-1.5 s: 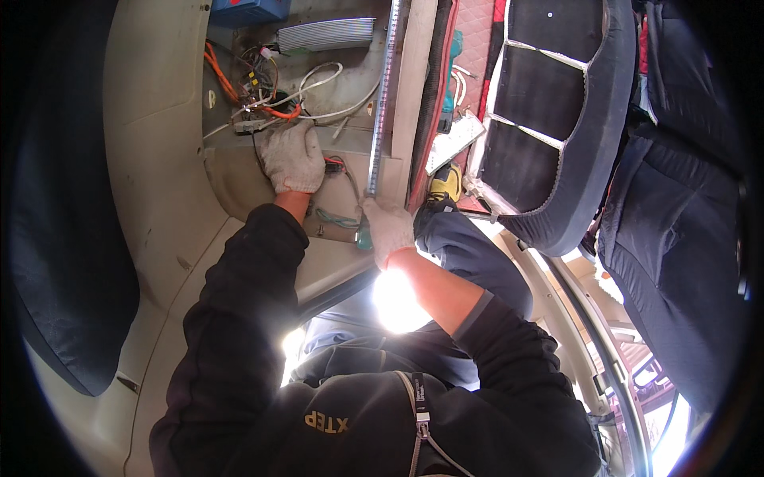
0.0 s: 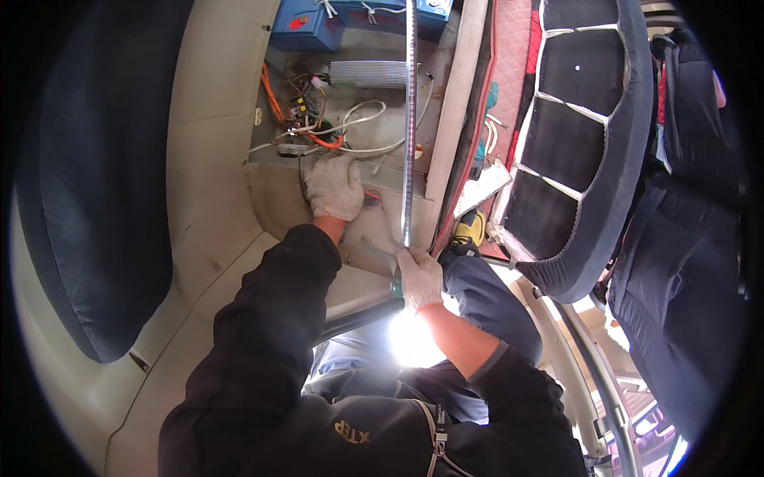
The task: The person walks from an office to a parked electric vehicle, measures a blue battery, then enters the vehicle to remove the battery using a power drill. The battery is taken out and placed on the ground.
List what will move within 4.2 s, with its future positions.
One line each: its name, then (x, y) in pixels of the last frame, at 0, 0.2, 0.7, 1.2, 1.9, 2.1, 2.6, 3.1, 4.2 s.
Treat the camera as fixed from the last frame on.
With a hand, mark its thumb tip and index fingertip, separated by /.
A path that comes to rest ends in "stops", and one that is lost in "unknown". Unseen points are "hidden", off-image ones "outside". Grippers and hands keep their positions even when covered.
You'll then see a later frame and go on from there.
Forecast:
green tape measure: (399, 286) (414, 302) (478, 283) (476, 275) (476, 264) (474, 261) (469, 261) (461, 260) (452, 263)
left hand: (354, 165)/(352, 154) (354, 166)/(351, 159) (350, 163)/(346, 154) (349, 162)/(345, 153) (350, 166)/(346, 169) stops
right hand: (403, 251)/(396, 261) (416, 275)/(410, 283) (500, 246)/(488, 245) (489, 238)/(479, 237) (485, 225)/(480, 223) (482, 224)/(476, 222) (481, 224)/(469, 221) (470, 224)/(461, 222) (459, 228)/(450, 225)

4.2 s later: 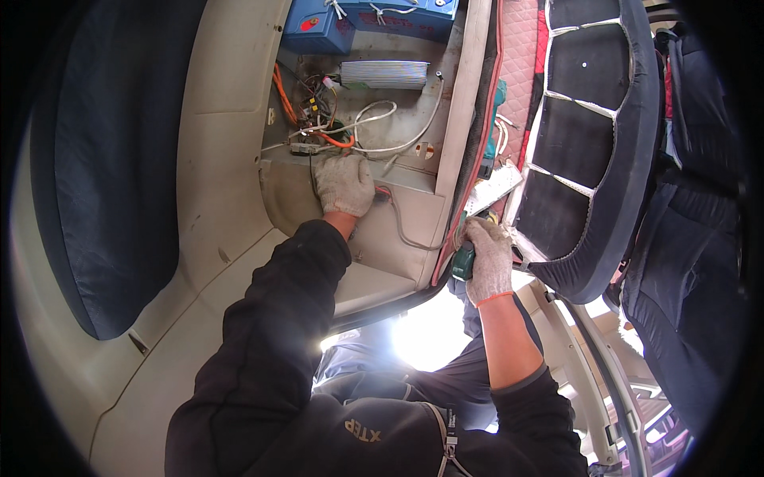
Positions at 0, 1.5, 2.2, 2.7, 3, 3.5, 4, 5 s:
green tape measure: (463, 261) (458, 263) (458, 263) (457, 262) (457, 262) (456, 261) (453, 264) (489, 222)
right hand: (470, 225)/(461, 222) (465, 230)/(461, 224) (464, 229)/(459, 224) (464, 229)/(459, 223) (464, 227)/(457, 223) (465, 227)/(458, 222) (462, 232)/(455, 227) (503, 195)/(496, 195)

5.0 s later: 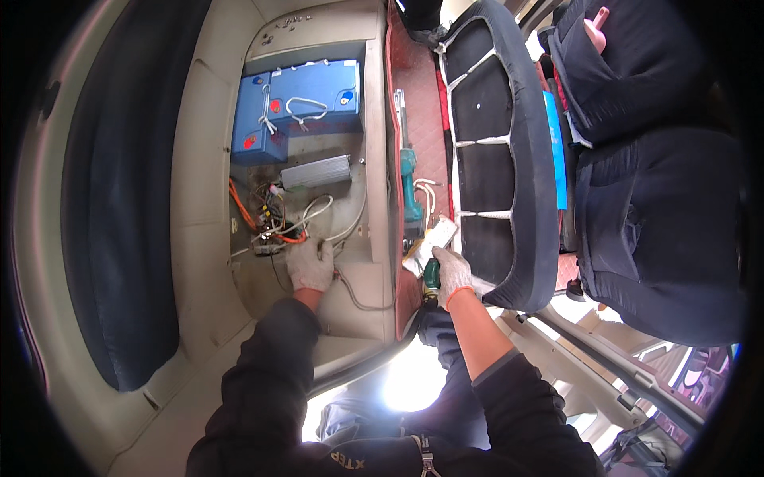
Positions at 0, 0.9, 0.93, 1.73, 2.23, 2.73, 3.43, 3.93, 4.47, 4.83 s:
silver finned controller box: (315, 173) (315, 173) (315, 173) (315, 173) (315, 173) (315, 173) (318, 176) (285, 182) (276, 179) (275, 158)
left hand: (325, 244)/(320, 245) (333, 258)/(331, 257) (332, 259)/(330, 259) (331, 253)/(330, 248) (332, 251)/(330, 248) (332, 257)/(332, 254) (328, 178)/(333, 147) (293, 186)/(295, 175) (281, 194)/(283, 161) (314, 143)/(304, 126)
right hand: (435, 246)/(432, 249) (432, 184)/(440, 183) (426, 182)/(433, 180) (391, 268)/(409, 226) (406, 234)/(430, 198) (366, 147)/(410, 136) (373, 154)/(405, 141) (374, 155)/(404, 143) (374, 157)/(404, 138) (374, 157)/(402, 137)

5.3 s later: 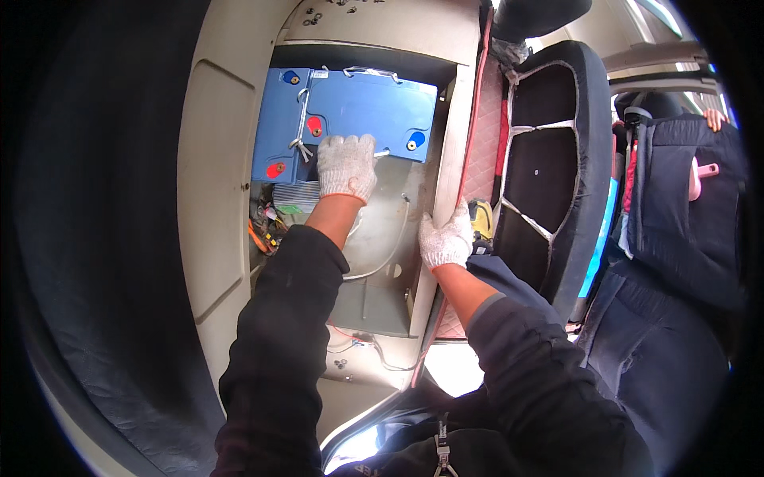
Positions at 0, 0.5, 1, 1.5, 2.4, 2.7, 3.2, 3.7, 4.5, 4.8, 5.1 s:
thick white cable: (376, 270) (376, 270) (376, 270) (376, 270) (305, 280) (275, 334) (286, 360) (275, 350) (271, 343) (270, 334) (270, 334)
left hand: (370, 161)/(363, 153) (346, 154)/(327, 149) (384, 160)/(381, 162) (350, 278)/(344, 267) (268, 301)/(272, 291) (272, 343)/(270, 333) (309, 383)/(305, 358) (273, 346)/(280, 352) (257, 339)/(278, 348) (286, 322)/(269, 328) (280, 309)/(256, 323)
right hand: (430, 213)/(462, 195) (425, 215)/(459, 197) (425, 220)/(469, 192) (444, 227)/(470, 186) (437, 237)/(450, 192) (430, 239)/(444, 194) (424, 242)/(439, 198) (421, 242)/(432, 198) (414, 250)/(420, 208) (408, 259)/(410, 223) (409, 262)/(411, 228)

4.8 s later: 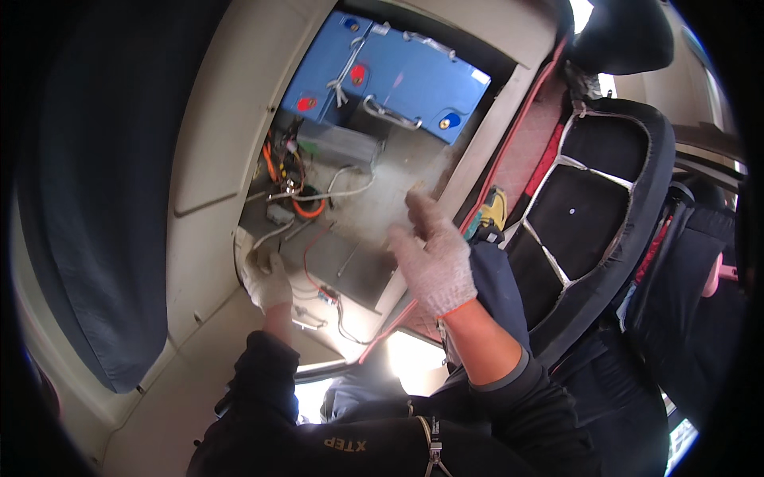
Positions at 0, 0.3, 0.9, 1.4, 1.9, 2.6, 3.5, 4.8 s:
left hand: (267, 253)/(250, 253) (267, 238)/(241, 245) (271, 242)/(239, 245) (272, 249)/(240, 247) (274, 243)/(243, 243) (272, 239)/(240, 242) (305, 197)/(276, 182) (273, 235)/(241, 241)
right hand: (397, 229)/(415, 196) (397, 232)/(414, 202) (368, 229)/(382, 202) (374, 218)/(386, 191) (343, 256)/(353, 230) (323, 283)/(334, 261) (323, 272)/(327, 248) (334, 283)/(333, 273)

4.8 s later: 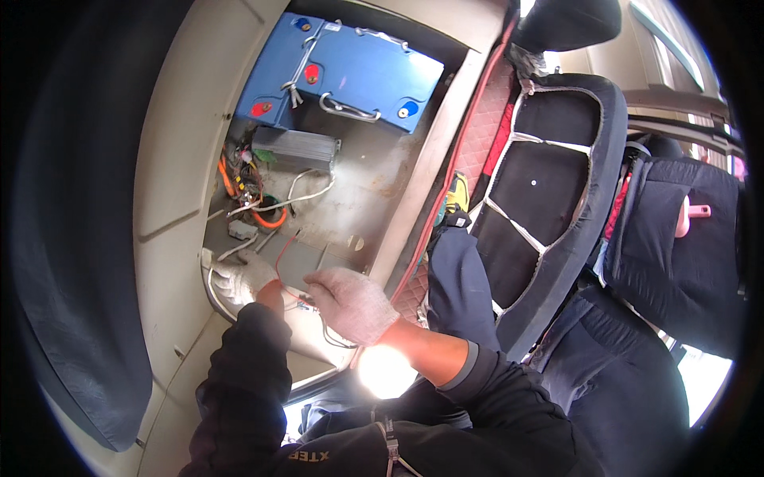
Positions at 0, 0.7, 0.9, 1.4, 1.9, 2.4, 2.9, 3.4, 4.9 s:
blue battery with rope handles: (369, 78) (369, 78) (369, 78) (369, 78) (369, 78) (369, 78) (363, 88) (363, 79) (353, 144)
left hand: (238, 253)/(206, 264) (241, 245)/(209, 263) (240, 246)/(209, 261) (240, 246)/(206, 262) (235, 251)/(207, 261) (302, 190)/(293, 191) (338, 113)/(337, 118) (325, 121)/(335, 122) (312, 139)/(321, 152)
right hand: (315, 288)/(311, 278) (324, 309)/(307, 299) (324, 345)/(306, 340) (329, 344)/(318, 340) (329, 325)/(315, 320) (384, 127)/(383, 117) (386, 48)/(400, 46) (383, 52)/(382, 44) (374, 139)/(380, 154)

